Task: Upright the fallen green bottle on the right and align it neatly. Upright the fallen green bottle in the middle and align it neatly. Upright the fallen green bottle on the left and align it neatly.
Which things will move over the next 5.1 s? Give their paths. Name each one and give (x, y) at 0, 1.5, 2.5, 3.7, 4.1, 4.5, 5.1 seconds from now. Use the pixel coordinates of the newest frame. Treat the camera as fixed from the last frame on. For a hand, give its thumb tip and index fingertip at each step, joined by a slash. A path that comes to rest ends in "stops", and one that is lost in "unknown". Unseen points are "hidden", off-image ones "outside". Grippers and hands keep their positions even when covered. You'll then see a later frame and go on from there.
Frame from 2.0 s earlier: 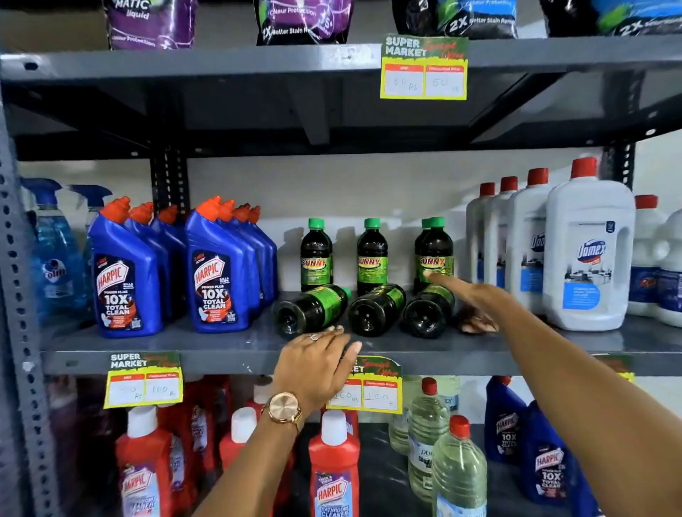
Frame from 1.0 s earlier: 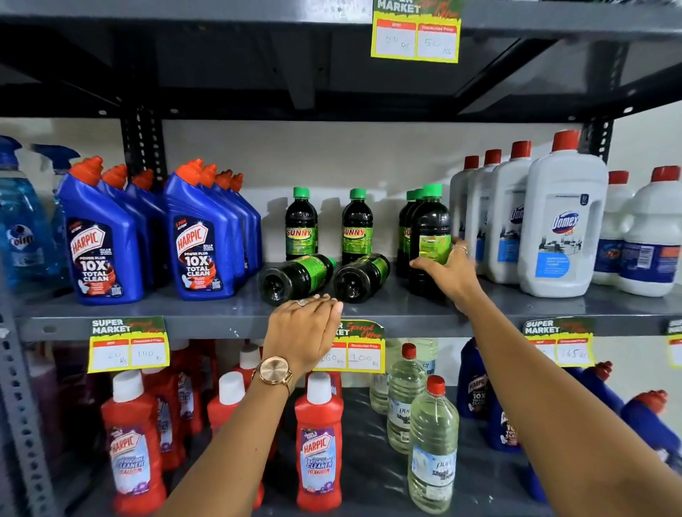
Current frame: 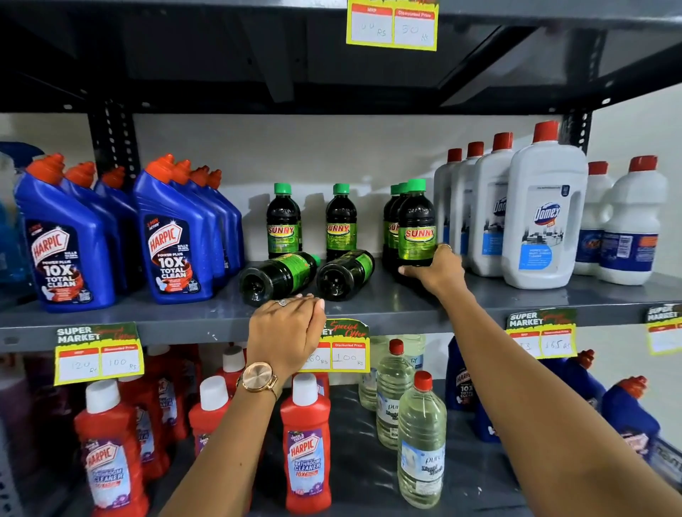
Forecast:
dark Sunny bottle with green cap: (345, 274) (344, 277) (358, 235) stops
dark Sunny bottle with green cap: (279, 276) (279, 276) (279, 276) (279, 276) (279, 276) (275, 279) (279, 239)
left hand: (316, 300)/(312, 309) (317, 299)/(312, 315) (315, 299)/(312, 317) (319, 302)/(319, 309) (231, 305)/(225, 304) (230, 311)/(233, 310) (228, 314)/(232, 320)
right hand: (398, 270)/(428, 258) (333, 243)/(365, 266) (340, 266)/(357, 263) (336, 271)/(375, 257) (290, 232)/(321, 271) (264, 252)/(290, 283) (257, 245)/(296, 246)

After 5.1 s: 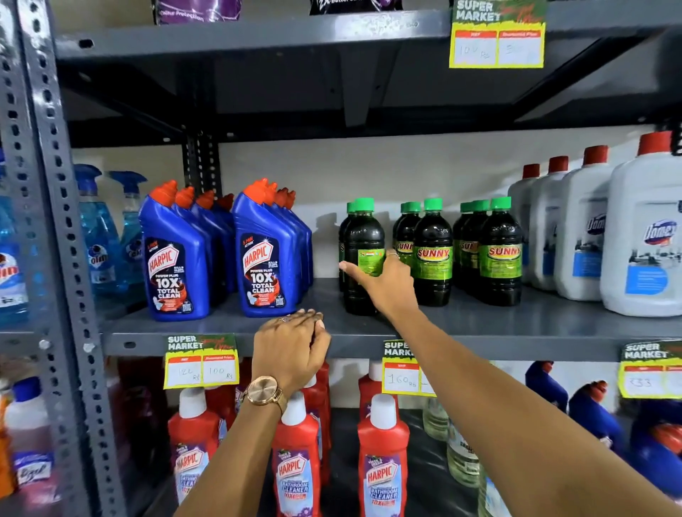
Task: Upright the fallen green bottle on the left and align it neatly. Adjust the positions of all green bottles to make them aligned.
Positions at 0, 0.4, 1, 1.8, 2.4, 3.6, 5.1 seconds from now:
left hand: (318, 329)/(317, 336) (318, 327)/(319, 335) (317, 325)/(318, 336) (317, 325)/(316, 342) (320, 319)/(323, 327) (368, 299)/(340, 288) (374, 298)/(336, 282)
right hand: (341, 263)/(373, 264) (339, 286)/(373, 264) (342, 289)/(372, 271) (345, 294)/(372, 276) (347, 295)/(374, 269) (412, 296)/(436, 282) (411, 303)/(434, 280)

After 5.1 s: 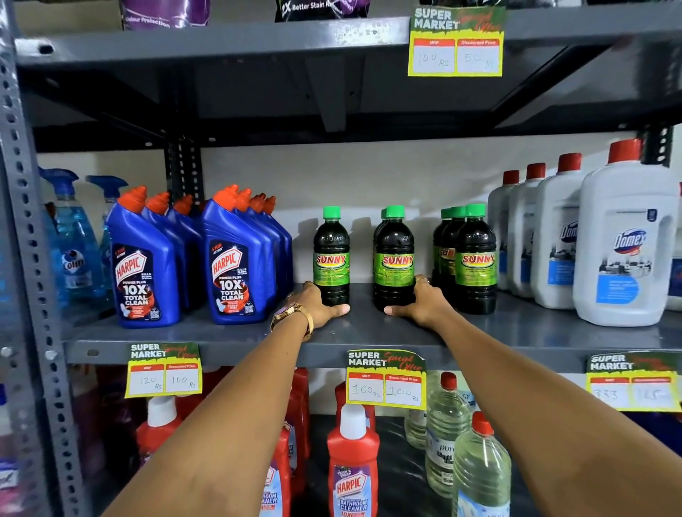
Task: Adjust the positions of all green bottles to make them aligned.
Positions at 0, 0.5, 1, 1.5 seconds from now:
left hand: (347, 306)/(311, 289) (431, 324)/(422, 317) (451, 327)/(444, 314) (448, 328)/(442, 317)
right hand: (384, 310)/(410, 288) (452, 269)/(497, 257) (456, 302)/(479, 288) (458, 303)/(484, 292)

